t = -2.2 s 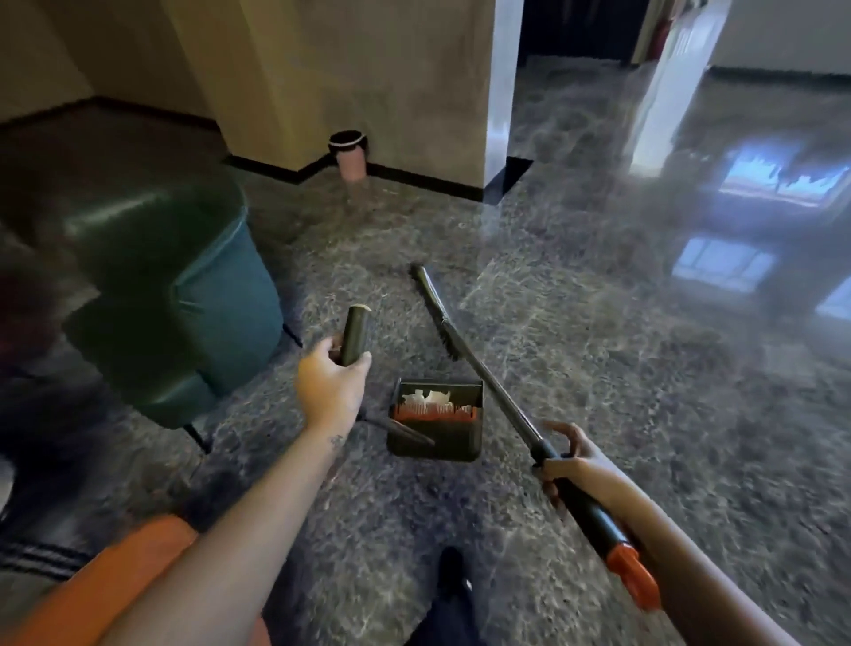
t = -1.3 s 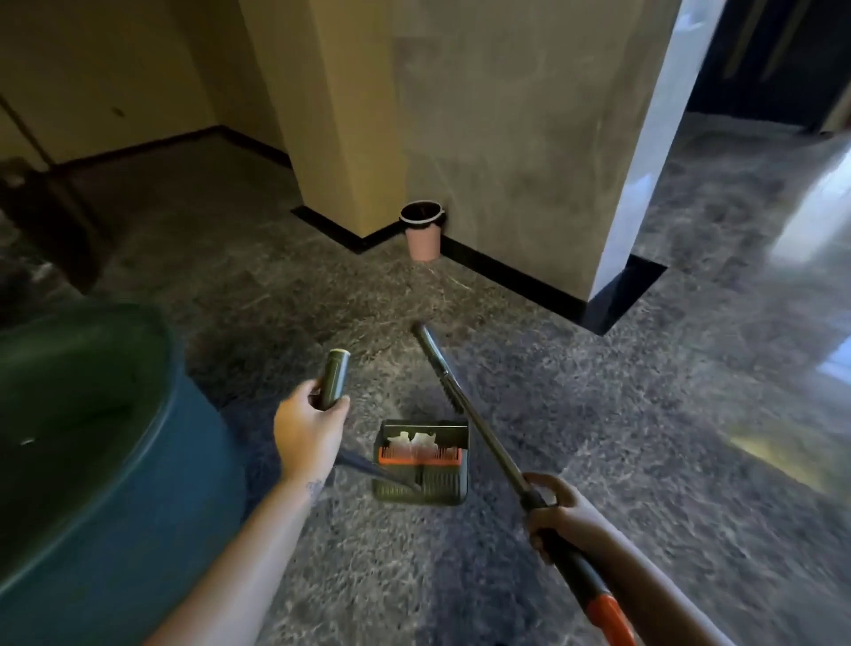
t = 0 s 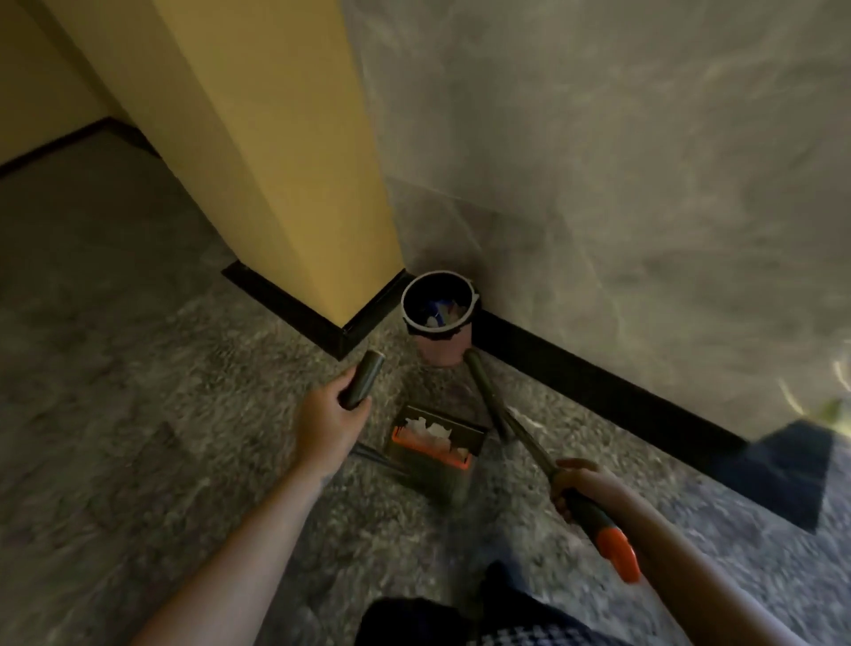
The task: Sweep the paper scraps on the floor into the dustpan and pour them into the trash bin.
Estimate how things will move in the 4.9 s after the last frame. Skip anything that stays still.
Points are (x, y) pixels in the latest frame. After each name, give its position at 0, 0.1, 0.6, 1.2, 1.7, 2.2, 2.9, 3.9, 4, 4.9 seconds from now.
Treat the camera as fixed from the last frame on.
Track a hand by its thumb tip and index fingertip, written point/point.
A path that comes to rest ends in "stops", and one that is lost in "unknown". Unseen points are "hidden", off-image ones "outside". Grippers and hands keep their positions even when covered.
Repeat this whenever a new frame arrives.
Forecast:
green dustpan with orange comb: (433, 450) (422, 408) (363, 306) (336, 303) (321, 302) (328, 308) (300, 314) (224, 191) (224, 181) (262, 188)
broom with orange-tipped handle: (532, 446) (513, 410) (409, 340) (364, 321) (337, 322) (328, 369) (310, 403) (281, 304) (282, 293) (287, 301)
bunch of white paper scraps: (429, 433) (420, 396) (374, 308) (350, 305) (336, 303) (343, 309) (316, 312) (225, 189) (226, 180) (274, 215)
left hand: (370, 398)/(355, 364) (369, 356)/(358, 326) (351, 278)/(364, 259) (336, 274)/(351, 258) (337, 272)/(353, 257) (337, 280)/(365, 265) (308, 287)/(326, 274) (216, 130)/(233, 94) (221, 137)/(237, 104) (248, 231)/(271, 227)
right hand: (552, 495)/(546, 487) (527, 452)/(522, 445) (403, 360)/(397, 354) (357, 334)/(351, 330) (316, 344)/(322, 340) (283, 392)/(314, 398) (257, 437)/(288, 429) (226, 372)/(258, 348) (231, 356)/(262, 333) (240, 352)/(271, 332)

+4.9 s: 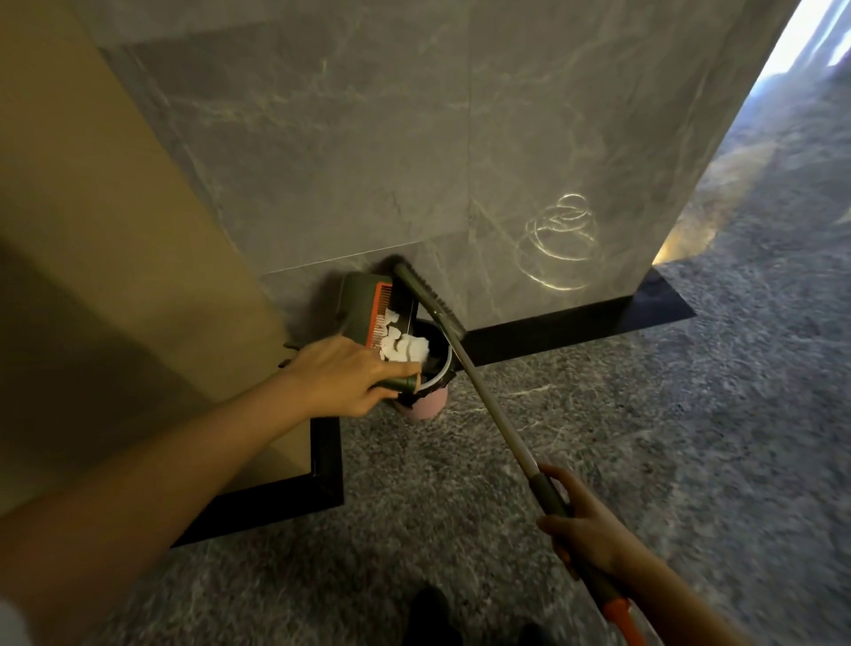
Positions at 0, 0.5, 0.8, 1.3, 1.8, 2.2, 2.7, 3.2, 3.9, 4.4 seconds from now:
green dustpan with orange comb: (375, 320) (374, 323) (382, 326) (394, 339) (409, 344) (418, 337) (416, 327) (413, 334) (442, 316) (540, 327)
broom with orange-tipped handle: (503, 424) (496, 426) (498, 428) (505, 427) (517, 432) (514, 434) (508, 432) (500, 430) (530, 430) (603, 431)
white trash bin rim ring: (418, 362) (418, 362) (418, 362) (418, 362) (418, 362) (418, 362) (418, 362) (418, 362) (418, 362) (469, 389)
bunch of white paper scraps: (402, 345) (395, 351) (405, 369) (421, 364) (428, 364) (441, 368) (437, 362) (436, 368) (421, 369) (421, 369)
left hand: (403, 385)/(431, 356) (387, 362)/(409, 324) (393, 357)/(416, 318) (392, 342)/(417, 303) (408, 319)/(436, 280) (394, 304)/(425, 271) (381, 263)/(411, 234) (417, 325)/(450, 299) (442, 193)/(463, 147) (520, 169)/(527, 125)
right hand: (537, 524)/(529, 470) (532, 527)/(524, 469) (533, 521)/(527, 464) (535, 525)/(531, 469) (544, 532)/(540, 476) (538, 531)/(534, 478) (532, 531)/(530, 474) (519, 529)/(519, 474) (551, 539)/(554, 478) (610, 553)/(617, 496)

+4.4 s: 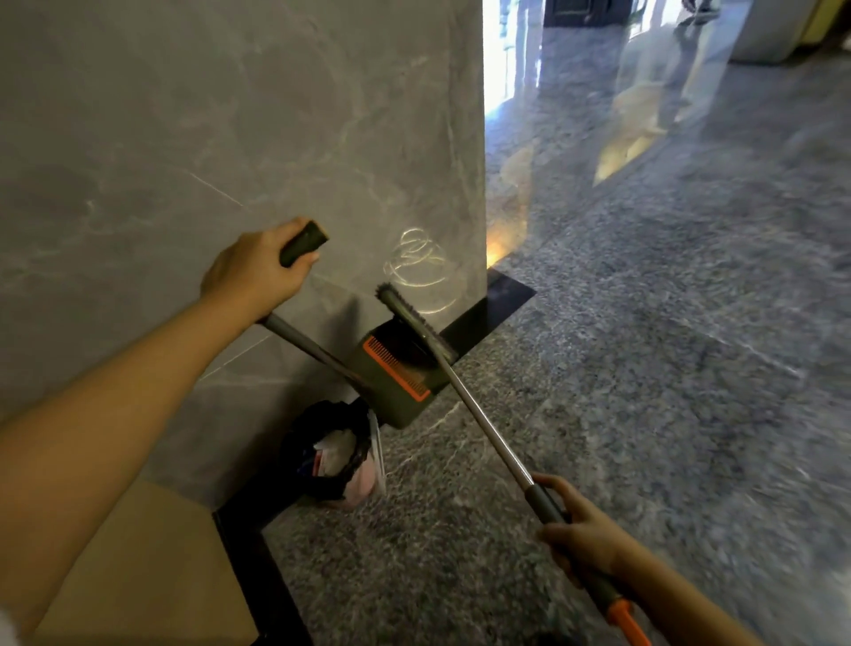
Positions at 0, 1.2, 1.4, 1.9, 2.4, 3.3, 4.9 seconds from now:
green dustpan with orange comb: (398, 372) (465, 495) (455, 497) (446, 465) (439, 458) (557, 396) outside
broom with orange-tipped handle: (489, 432) (548, 526) (552, 524) (537, 467) (499, 444) (647, 430) outside
white trash bin rim ring: (376, 450) (412, 415) (412, 415) (412, 415) (412, 415) (412, 415) hidden
left hand: (316, 251)/(306, 213) (397, 426)/(388, 403) (395, 435)/(387, 416) (403, 440)/(388, 419) (407, 436)/(393, 415) (548, 353)/(540, 354) outside
right hand: (539, 532)/(523, 480) (596, 640)/(584, 585) (592, 620)/(580, 568) (596, 526)/(571, 497) (552, 490)/(529, 465) (673, 491)/(667, 461) outside

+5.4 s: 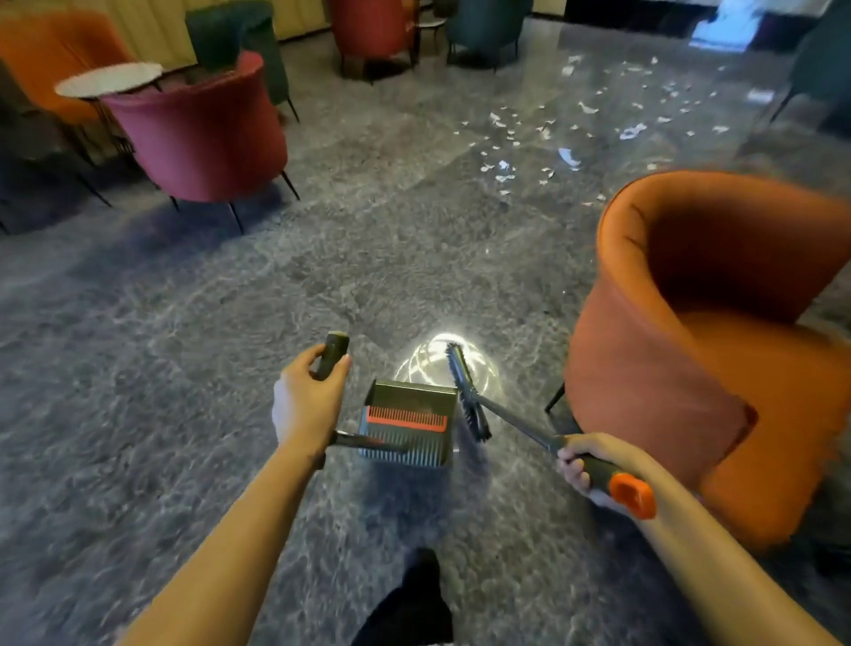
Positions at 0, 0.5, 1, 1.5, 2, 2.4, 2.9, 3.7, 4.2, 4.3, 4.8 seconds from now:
green dustpan with orange comb: (407, 424) (453, 179) (481, 103) (491, 70) (493, 55) (480, 47) (470, 49) (464, 52) (461, 53) (457, 53) (453, 40)
broom with orange-tipped handle: (524, 426) (526, 191) (530, 110) (535, 73) (533, 53) (509, 55) (485, 76) (473, 60) (479, 64) (480, 61) (482, 51)
left hand: (349, 349)/(331, 342) (428, 134)/(418, 135) (456, 76)/(448, 77) (474, 47)/(469, 49) (484, 43)/(483, 43) (479, 33)/(480, 35) (483, 32)/(485, 36) (479, 34)/(482, 35) (464, 32)/(465, 33) (460, 30)/(459, 31) (463, 25)/(466, 27)
right hand: (558, 461)/(562, 458) (537, 205)/(540, 196) (540, 120)/(541, 110) (540, 81)/(541, 73) (537, 59)/(537, 52) (504, 62)/(504, 56) (475, 74)/(482, 81) (461, 58)/(469, 61) (472, 66)/(474, 65) (472, 64)/(474, 62) (473, 54)/(477, 55)

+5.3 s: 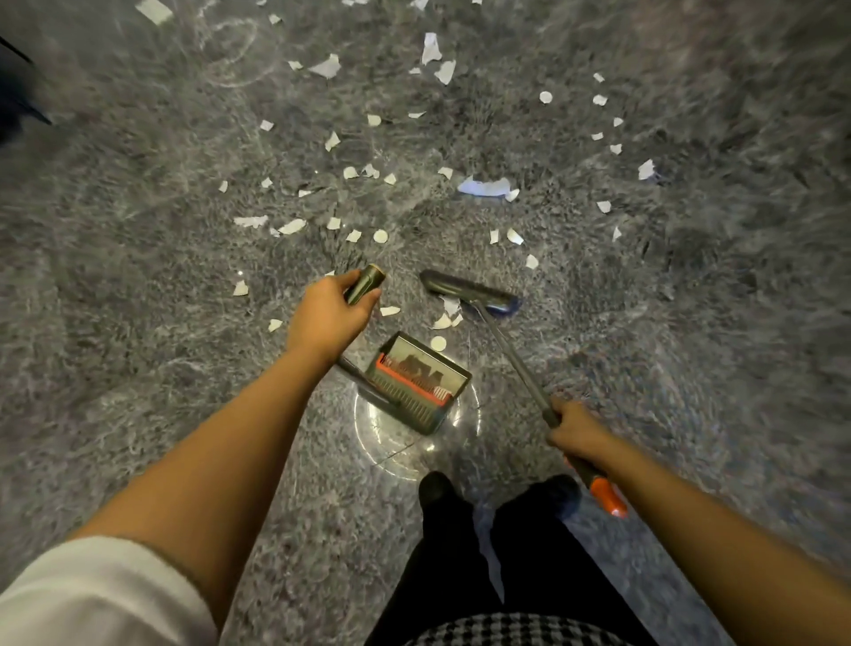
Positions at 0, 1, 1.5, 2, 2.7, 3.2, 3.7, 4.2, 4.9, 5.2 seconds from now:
green dustpan with orange comb: (415, 382) (420, 420) (362, 422) (329, 330) (285, 318) (267, 343) (240, 363) (139, 346) (53, 309) (19, 333)
broom with orange-tipped handle: (527, 378) (563, 476) (525, 366) (457, 230) (414, 289) (404, 349) (385, 319) (306, 220) (237, 252) (176, 328)
round white paper scrap: (437, 344) (424, 413) (363, 410) (328, 322) (287, 311) hidden hidden hidden hidden hidden
left hand: (376, 286)/(358, 267) (394, 326)/(377, 301) (273, 353)/(252, 342) (235, 278)/(216, 279) (207, 247)/(192, 243) (211, 253)/(200, 248) (134, 294)/(123, 286) (21, 309)/(12, 304) outside outside
right hand: (551, 435)/(543, 424) (659, 591)/(614, 507) (583, 435)/(558, 385) (493, 265)/(485, 250) (469, 328)/(456, 314) (477, 381)/(443, 359) (458, 355)/(430, 323) (350, 253)/(348, 238) (264, 293)/(264, 292) (193, 380)/(205, 372)

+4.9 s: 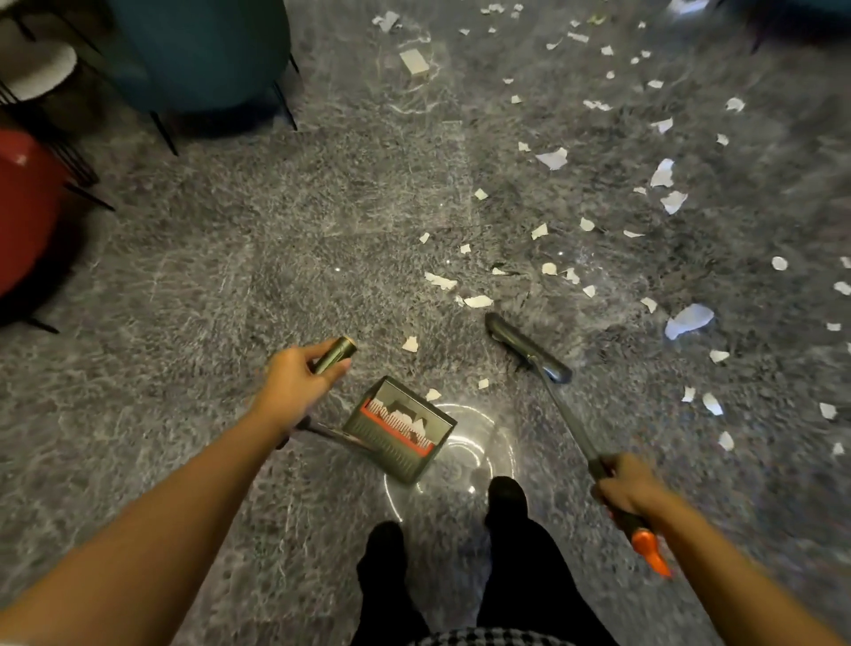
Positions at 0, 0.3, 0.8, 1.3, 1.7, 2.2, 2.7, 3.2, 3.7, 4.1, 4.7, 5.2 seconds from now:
green dustpan with orange comb: (398, 429) (359, 441) (335, 461) (329, 396) (348, 304) (312, 280) (267, 279) (245, 265) (283, 201) (327, 144) (304, 111) (291, 104)
broom with orange-tipped handle: (572, 424) (493, 489) (468, 546) (505, 392) (515, 310) (432, 325) (332, 380) (333, 342) (398, 244) (436, 187) (344, 180) (274, 170)
long white paper scrap: (440, 281) (440, 281) (440, 281) (440, 281) (440, 281) (368, 229) (279, 255) (248, 234) (286, 172) (334, 119) (320, 92) hidden
oval white paper scrap: (477, 301) (477, 301) (477, 301) (477, 301) (477, 301) (389, 253) hidden hidden hidden hidden hidden hidden
left hand: (346, 358)/(336, 339) (349, 349)/(340, 326) (330, 355)/(325, 334) (293, 296)/(288, 279) (312, 226)/(303, 215) (297, 201)/(295, 188) (295, 199)/(300, 193) (258, 177)/(265, 168) (279, 112)/(282, 102) (323, 77)/(327, 72) (327, 45)/(338, 44) (329, 43)/(341, 46)
right hand: (606, 498)/(596, 489) (522, 585)/(516, 562) outside/(504, 585) (532, 475)/(530, 434) (525, 358)/(524, 350) (439, 380)/(442, 367) (320, 458)/(341, 413) (320, 412)/(342, 371) (386, 292)/(403, 276) (423, 217)/(436, 216) (314, 209)/(331, 214) (218, 197)/(260, 194)

